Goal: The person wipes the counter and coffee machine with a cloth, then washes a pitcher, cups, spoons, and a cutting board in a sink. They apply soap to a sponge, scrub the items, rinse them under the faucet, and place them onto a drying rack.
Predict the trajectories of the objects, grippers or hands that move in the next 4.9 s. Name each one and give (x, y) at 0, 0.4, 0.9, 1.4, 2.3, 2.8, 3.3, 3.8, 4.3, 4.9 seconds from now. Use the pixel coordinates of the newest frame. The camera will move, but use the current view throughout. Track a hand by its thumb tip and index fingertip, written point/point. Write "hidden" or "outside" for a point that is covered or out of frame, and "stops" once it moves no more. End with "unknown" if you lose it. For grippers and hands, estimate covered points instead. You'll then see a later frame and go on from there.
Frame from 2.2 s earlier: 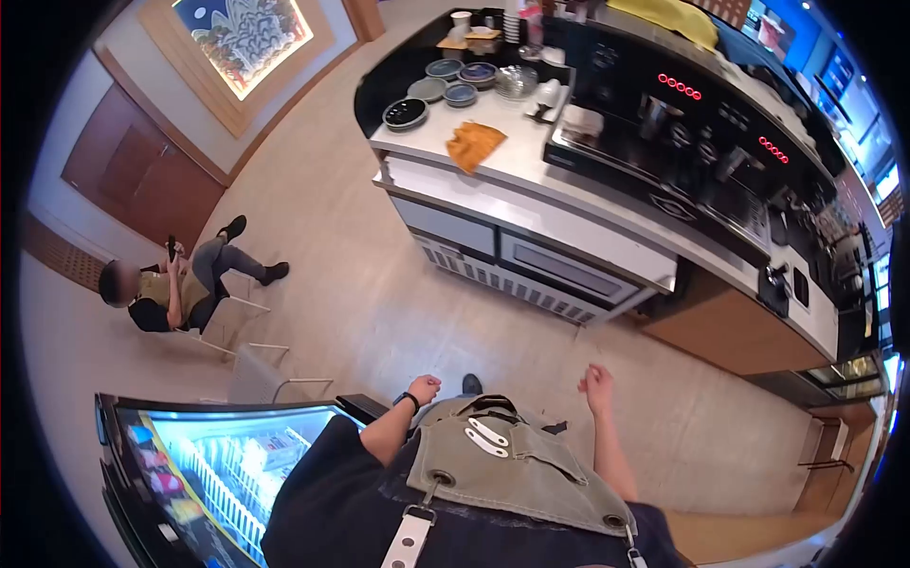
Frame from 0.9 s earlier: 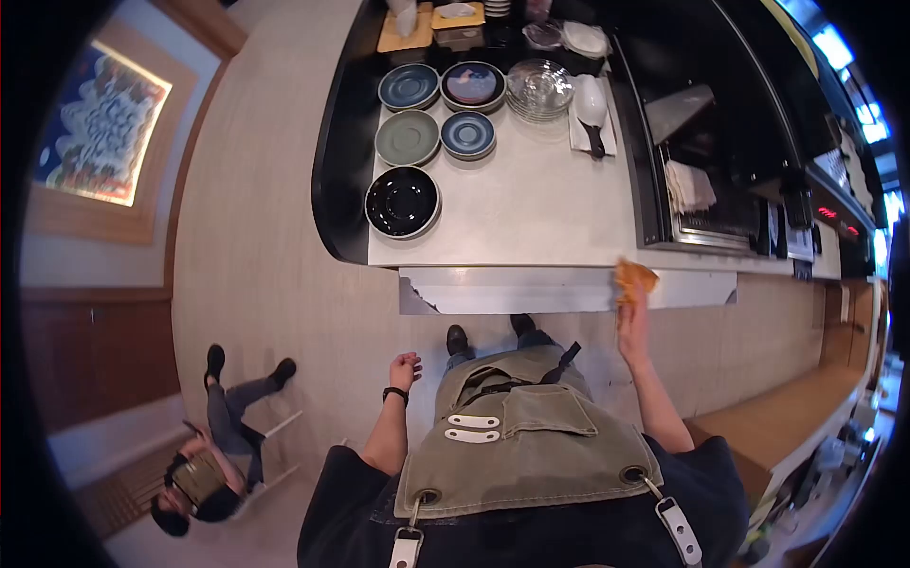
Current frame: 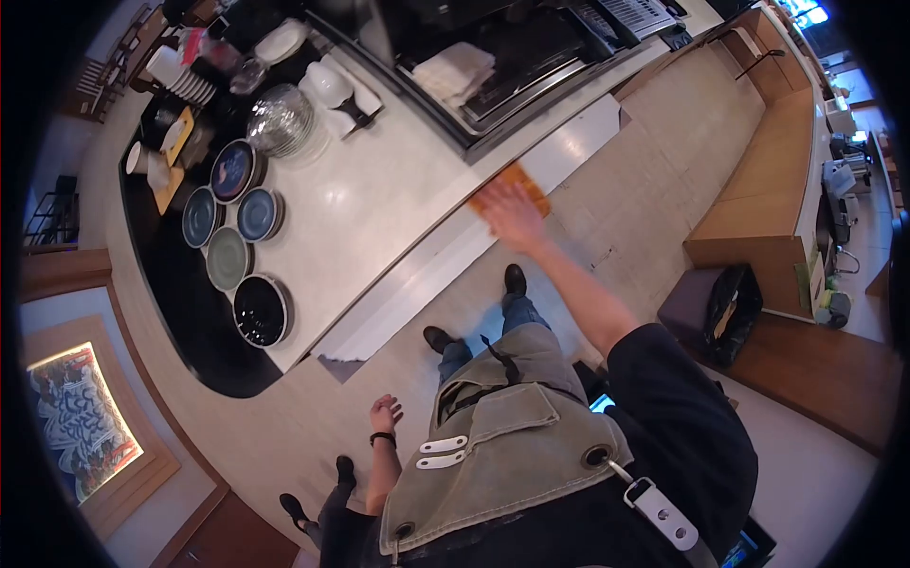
orange cloth: (512, 193) (619, 110) (422, 275) (483, 223) (673, 46) (713, 82) (739, 23) (705, 7) (709, 16) (709, 18)
left hand: (390, 400)/(389, 396) (417, 378)/(417, 375) (432, 421)/(432, 416) (400, 401)/(400, 397) (543, 247)/(543, 242) (610, 147)/(606, 146) (648, 150)/(643, 150) (703, 137)/(697, 141) (697, 135)/(690, 138) (683, 129)/(677, 130)
right hand: (487, 217)/(479, 192) (591, 105)/(593, 94) (409, 307)/(384, 290) (485, 250)/(464, 236) (663, 61)/(662, 46) (719, 84)/(710, 79) (739, 23)/(733, 21) (702, 14)/(693, 4) (703, 21)/(698, 13) (707, 24)/(702, 16)

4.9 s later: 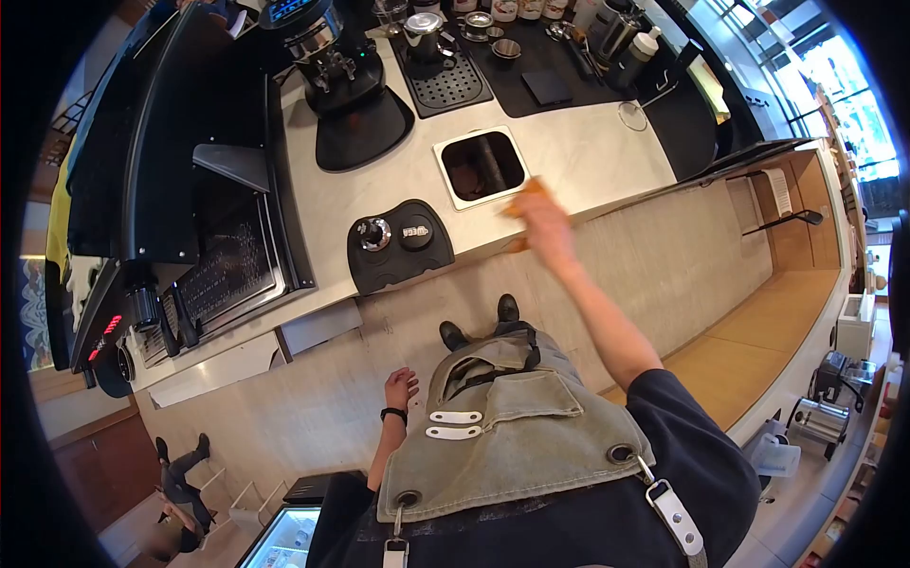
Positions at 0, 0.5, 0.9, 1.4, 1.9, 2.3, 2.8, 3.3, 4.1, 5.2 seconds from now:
orange cloth: (529, 210) (560, 194) (534, 135) (416, 141) (428, 201) (486, 216) (581, 146) (624, 180) (474, 317) (240, 376)
left hand: (409, 372)/(408, 368) (413, 374)/(413, 370) (422, 380)/(421, 376) (452, 398)/(448, 394) (435, 383)/(433, 379) (424, 374)/(423, 370) (420, 379)/(418, 371) (440, 378)/(438, 371) (385, 369)/(385, 354) (223, 364)/(231, 347)
right hand: (531, 219)/(521, 201) (549, 199)/(541, 183) (519, 125)/(507, 117) (425, 139)/(425, 138) (438, 207)/(440, 202) (506, 239)/(483, 220) (558, 156)/(553, 138) (618, 196)/(619, 181) (493, 292)/(481, 279) (257, 354)/(256, 329)

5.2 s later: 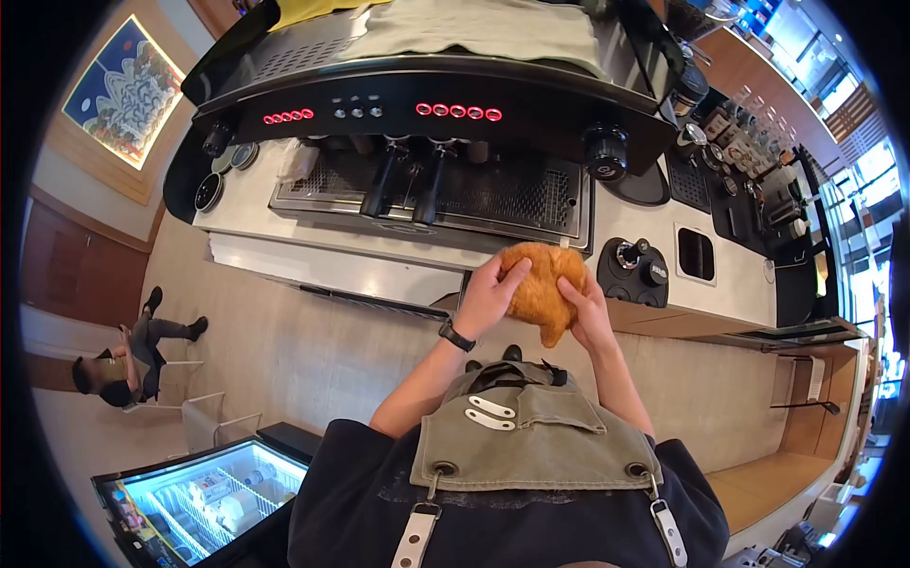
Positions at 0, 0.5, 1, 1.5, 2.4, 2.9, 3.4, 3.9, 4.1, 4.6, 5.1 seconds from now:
orange cloth: (542, 287) (549, 197) (516, 201) (497, 236) (238, 131) (313, 45) (304, 45) (299, 48) (299, 48) hidden hidden
left hand: (527, 264)/(529, 256) (550, 209)/(547, 191) (496, 276)/(495, 260) (421, 306)/(427, 289) (195, 87)/(205, 86) (284, 22)/(279, 23) (311, 50)/(320, 31) (177, 167)/(199, 100) (559, 419)/(661, 281) outside outside
right hand: (563, 279)/(560, 259) (575, 198)/(586, 179) (500, 212)/(496, 186) (491, 255)/(491, 230) (281, 110)/(290, 88) (344, 5)/outside (303, 57)/(342, 37) (257, 214)/(244, 149) (584, 452)/(669, 319) outside outside

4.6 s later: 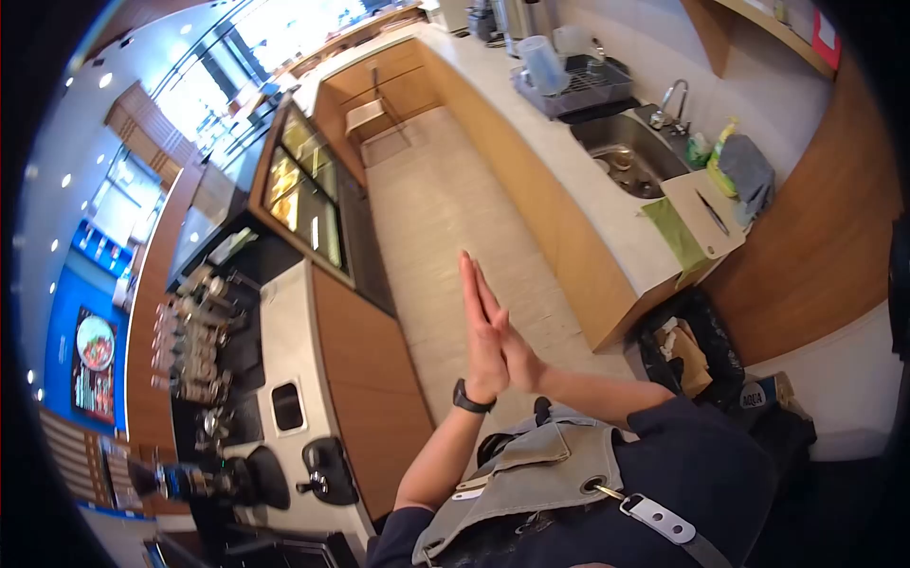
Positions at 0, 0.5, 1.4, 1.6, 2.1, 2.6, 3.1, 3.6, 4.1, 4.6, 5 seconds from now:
small black cup: hidden (643, 176) (643, 176) (643, 176) (643, 176) (645, 171) (647, 166) (648, 161) (645, 161) (647, 155) (638, 173)
left hand: (483, 329)/(467, 258) (562, 181)/(569, 162) (585, 140)/(590, 144) (606, 128)/(613, 130) (600, 120)/(607, 123) (627, 127)/(631, 134) (626, 150)/(628, 156) (644, 152)/(651, 158) (644, 145)/(652, 147) (646, 143)/(656, 148) (632, 158)/(638, 162)
right hand: (503, 316)/(477, 268) (581, 161)/(578, 154) (638, 152)/(639, 154) (676, 112)/(681, 110) (680, 113)/(683, 116) (644, 150)/(643, 150) (631, 192)/(640, 192) (641, 143)/(656, 151) (643, 155)/(652, 156) (651, 143)/(654, 147) (645, 163)/(645, 165)

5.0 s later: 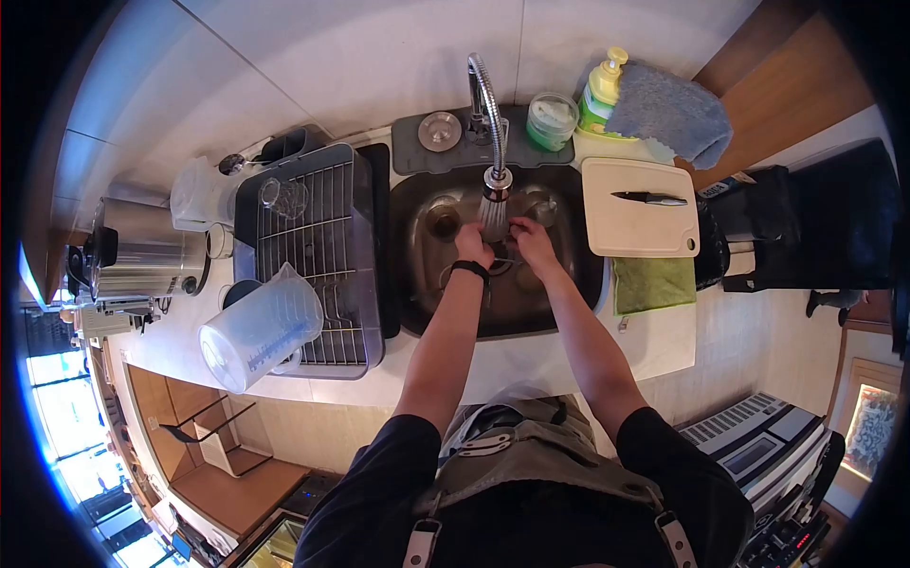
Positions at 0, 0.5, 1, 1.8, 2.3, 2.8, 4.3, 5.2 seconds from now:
small black cup: (502, 233) (500, 213) (500, 230) (508, 227) (397, 243) (336, 254) stops
small steel pitcher: (540, 207) (540, 207) (540, 207) (540, 207) (540, 207) (540, 207) (492, 212) (494, 216)
left hand: (476, 227)/(479, 217) (478, 212)/(480, 193) (476, 217)/(487, 211) (494, 222)/(499, 208) (474, 237)/(484, 231) (470, 281)/(481, 271) (465, 202)/(471, 196) (473, 206)/(481, 202)
right hand: (512, 226)/(506, 221) (515, 210)/(510, 205) (504, 231)/(502, 217) (510, 219)/(506, 209) (384, 270)/(381, 234) (335, 272)/(330, 249) (495, 233)/(500, 197) (497, 230)/(492, 201)

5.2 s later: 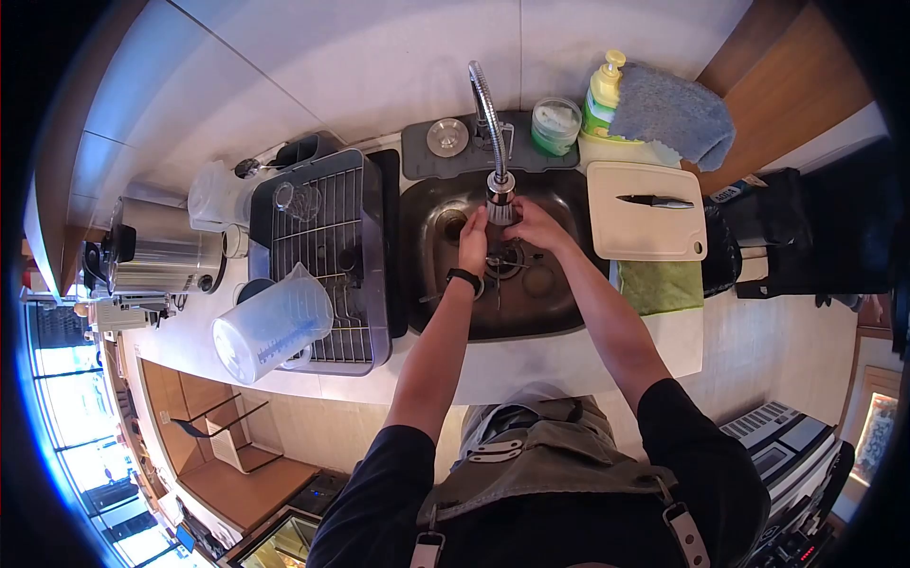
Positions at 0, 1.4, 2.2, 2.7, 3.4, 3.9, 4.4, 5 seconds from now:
small steel pitcher: (502, 220) (502, 218) (507, 254) (504, 221) (505, 218) (506, 236) (497, 223) (505, 220)
left hand: (480, 210)/(488, 206) (467, 210)/(476, 207) (488, 233)/(499, 233) (470, 206)/(480, 201) (472, 211)/(480, 209) (488, 223)/(497, 225) (474, 205)/(486, 200) (464, 212)/(477, 204)
right hand: (504, 233)/(499, 205) (496, 237)/(502, 200) (496, 235)/(503, 231) (497, 240)/(503, 204) (504, 242)/(507, 208) (509, 215)/(512, 224) (499, 242)/(513, 204) (500, 237)/(511, 200)

